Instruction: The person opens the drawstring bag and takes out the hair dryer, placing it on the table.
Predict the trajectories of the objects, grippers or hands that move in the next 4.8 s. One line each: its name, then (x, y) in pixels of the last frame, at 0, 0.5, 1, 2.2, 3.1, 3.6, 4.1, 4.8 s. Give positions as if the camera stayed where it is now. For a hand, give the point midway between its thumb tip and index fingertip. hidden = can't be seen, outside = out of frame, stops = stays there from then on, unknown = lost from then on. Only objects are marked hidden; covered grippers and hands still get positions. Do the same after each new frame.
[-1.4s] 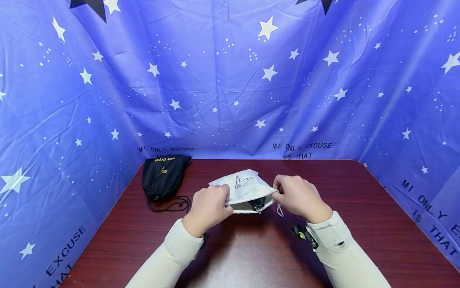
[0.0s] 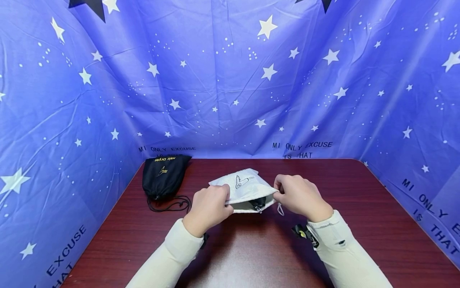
white drawstring bag: (244, 188) (245, 188) (245, 187) (245, 188) (244, 193) (243, 196) stops
dark teal hair dryer: (258, 203) (260, 205) (261, 204) (264, 207) (265, 218) stops
left hand: (231, 205) (230, 205) (231, 207) (233, 217) (236, 224) (234, 228) (231, 220) (228, 180)
right hand: (284, 195) (285, 195) (287, 195) (289, 194) (287, 204) (288, 211) (286, 218) (276, 213)

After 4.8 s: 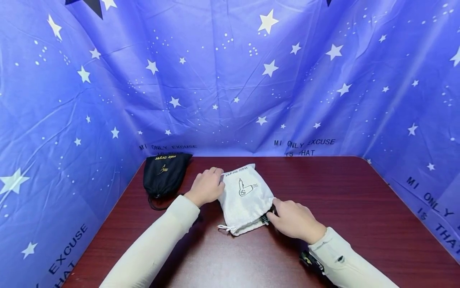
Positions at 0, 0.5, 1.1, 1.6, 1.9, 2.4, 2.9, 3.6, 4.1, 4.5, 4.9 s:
dark teal hair dryer: (270, 214) (271, 209) (269, 203) (269, 200) (269, 200) (270, 199) (271, 199) (272, 196) (274, 195) (276, 195) (277, 196)
left hand: (228, 178) (225, 176) (220, 183) (221, 182) (220, 181) (220, 181) (224, 181) (221, 180) (219, 177) stops
right hand: (277, 212) (275, 209) (273, 206) (273, 200) (273, 198) (277, 198) (273, 198) (273, 196) (276, 197) (279, 200) (280, 200)

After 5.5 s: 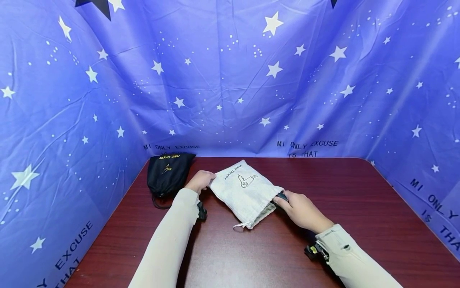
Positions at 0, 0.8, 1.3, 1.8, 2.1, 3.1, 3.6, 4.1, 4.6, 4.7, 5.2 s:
right hand: (286, 203) (289, 205) (293, 207) (294, 209) (293, 209) (297, 212) (298, 213) (301, 215) (304, 216) stops

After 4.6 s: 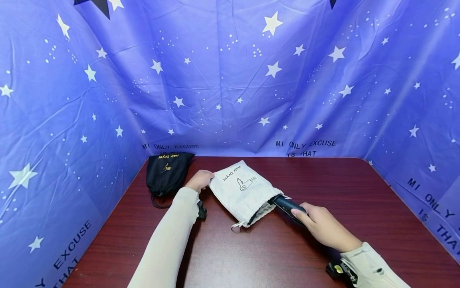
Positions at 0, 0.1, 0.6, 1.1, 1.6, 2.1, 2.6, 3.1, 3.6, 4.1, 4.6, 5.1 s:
white drawstring bag: (244, 190) (244, 190) (244, 189) (243, 187) (239, 187) (238, 187) (237, 187) stops
left hand: (220, 176) (220, 176) (220, 176) (217, 177) (213, 177) stops

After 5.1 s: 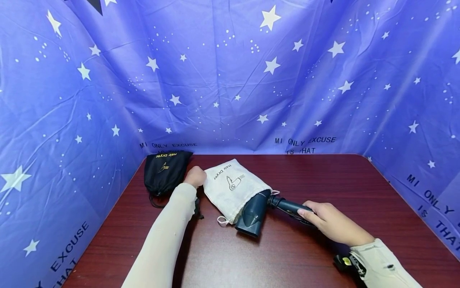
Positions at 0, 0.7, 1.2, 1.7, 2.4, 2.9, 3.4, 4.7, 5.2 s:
white drawstring bag: (233, 187) (233, 186) (234, 185) (235, 184) (236, 184) (238, 185) (239, 186) (243, 187) (243, 187)
dark teal hair dryer: (274, 202) (280, 199) (284, 196) (291, 191) (303, 186) (311, 182) (320, 174) (349, 169) (359, 169)
right hand: (308, 215) (315, 213) (318, 211) (327, 207) (336, 203) (341, 200) (349, 196) (375, 189) (385, 190)

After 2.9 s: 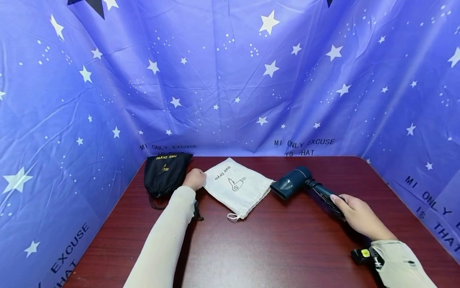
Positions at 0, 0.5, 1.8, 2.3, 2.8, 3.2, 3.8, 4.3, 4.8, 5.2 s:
dark teal hair dryer: (310, 183) (319, 175) (347, 171) (358, 170) stops
right hand: (340, 201) (348, 197) (374, 190) (383, 191) (387, 191) (387, 188) (388, 189) (390, 193) unknown

